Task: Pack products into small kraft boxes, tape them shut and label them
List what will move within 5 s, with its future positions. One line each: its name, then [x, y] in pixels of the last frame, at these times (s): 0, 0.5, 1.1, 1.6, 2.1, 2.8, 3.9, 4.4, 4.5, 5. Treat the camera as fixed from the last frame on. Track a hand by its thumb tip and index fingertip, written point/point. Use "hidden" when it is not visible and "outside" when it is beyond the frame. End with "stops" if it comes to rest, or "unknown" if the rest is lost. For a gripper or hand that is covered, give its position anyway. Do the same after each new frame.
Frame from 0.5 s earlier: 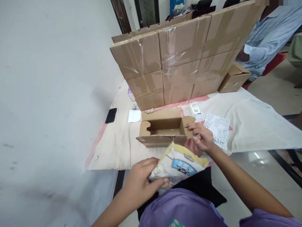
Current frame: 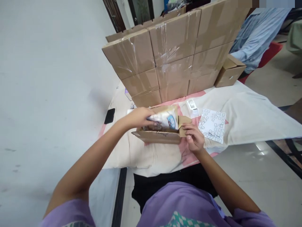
strip of clear tape: hidden hidden hidden hidden hidden hidden hidden hidden [189, 108] [136, 147]
right hand: [187, 136]/[185, 136] [185, 132]/[189, 123] [173, 132]/[173, 123] [174, 131]/[174, 118] [196, 103]/[195, 107] [195, 104]/[194, 106] unknown

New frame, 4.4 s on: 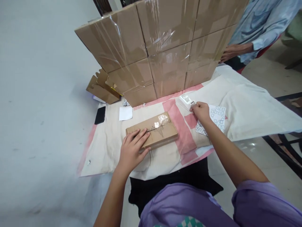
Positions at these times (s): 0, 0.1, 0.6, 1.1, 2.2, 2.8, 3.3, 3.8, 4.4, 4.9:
strip of clear tape: hidden [187, 104] [127, 157] [128, 154] [131, 137] [129, 135] [130, 134] hidden hidden hidden
left hand: [148, 146]/[150, 132] [149, 146]/[150, 133] [126, 162]/[127, 151] [129, 160]/[122, 147] [138, 138]/[133, 131] [137, 131]/[135, 127] [135, 128]/[134, 124] [178, 164]/[177, 163] [194, 125]/[197, 119] [194, 127]/[198, 126]
right hand: [192, 107]/[196, 109] [188, 106]/[194, 110] [133, 166]/[130, 170] [133, 169]/[128, 164] [147, 135]/[144, 125] [147, 136]/[144, 126] [148, 135]/[145, 129] [232, 126]/[228, 123] [217, 123]/[213, 117] [216, 123]/[212, 118]

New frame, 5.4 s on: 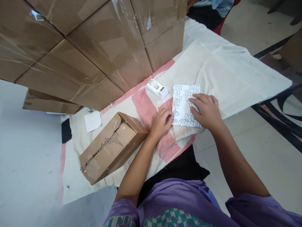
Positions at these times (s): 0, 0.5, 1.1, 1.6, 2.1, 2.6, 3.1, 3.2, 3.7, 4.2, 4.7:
kraft box with torn, taped flaps: [112, 148] [112, 148] [112, 148] [112, 148] [112, 148] [112, 148] [112, 148] [112, 148] [110, 147] [107, 149] [106, 149]
sheet of blue-bordered labels: [187, 105] [190, 107] [190, 106] [191, 107] [191, 106] [192, 106] [194, 104] stops
small blue-bordered label: hidden hidden hidden hidden hidden [169, 120] [156, 136] [153, 131] [130, 136] stops
left hand: [172, 117]/[173, 118] [170, 116]/[172, 117] [166, 114]/[168, 112] [171, 117]/[172, 118] [172, 118]/[174, 118] [169, 120]/[163, 113] [145, 149]/[142, 138] [125, 147]/[109, 135] [102, 150]/[97, 134] [103, 150]/[98, 132] [104, 149]/[98, 131]
right hand: [193, 106]/[189, 101] [179, 120]/[174, 116] [180, 119]/[174, 115] [179, 118]/[174, 115] [180, 118]/[174, 116] [194, 114]/[186, 110] [159, 136]/[156, 138] [155, 129]/[155, 133] [128, 138]/[131, 138] [130, 138]/[131, 133] [130, 134]/[126, 127]

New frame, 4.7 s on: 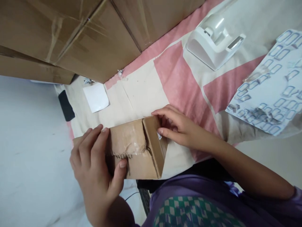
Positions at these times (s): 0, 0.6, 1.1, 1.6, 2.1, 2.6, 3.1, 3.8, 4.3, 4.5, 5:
right hand: [159, 130]/[152, 118] [159, 135]/[152, 118] [158, 129]/[152, 118] [156, 131]/[152, 119] [160, 127]/[152, 118] [159, 129]/[153, 118] [158, 131]/[152, 119] [159, 132]/[150, 115] [160, 128]/[154, 120] [162, 139]/[154, 119] [165, 167]/[153, 107]

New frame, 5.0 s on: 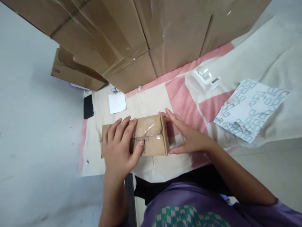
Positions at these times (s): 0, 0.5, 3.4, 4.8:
plain kraft box: [77, 73] [77, 73] [62, 66] [147, 133]
purple tissue pack: hidden hidden [74, 81] [155, 157]
left hand: [141, 139]/[137, 121] [140, 141]/[136, 123] [81, 78]/[76, 76] [158, 167]/[154, 160]
right hand: [168, 155]/[165, 108] [171, 142]/[164, 128] [64, 81]/[57, 68] [173, 137]/[189, 140]

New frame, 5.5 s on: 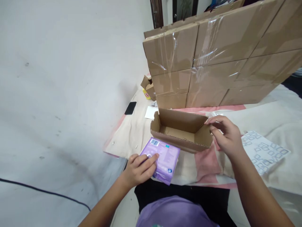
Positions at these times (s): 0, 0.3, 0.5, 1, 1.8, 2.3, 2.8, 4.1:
plain kraft box: [182, 131] [180, 127] [170, 130] [170, 130] [169, 130] [173, 126] [174, 125] [175, 119]
purple tissue pack: [160, 160] [158, 140] [144, 111] [158, 134] [163, 126] [165, 131] [165, 126] hidden
left hand: [152, 165]/[154, 169] [147, 150]/[135, 134] [138, 114]/[139, 108] [151, 119]/[156, 110] [152, 140]/[153, 141] [154, 140]/[155, 139] [157, 139]/[151, 119] [159, 124]/[150, 113]
right hand: [210, 129]/[207, 125] [193, 126]/[189, 109] [170, 131]/[166, 105] [170, 126]/[142, 128] [168, 132]/[157, 121] [170, 132]/[164, 131] [201, 148]/[198, 129] unknown

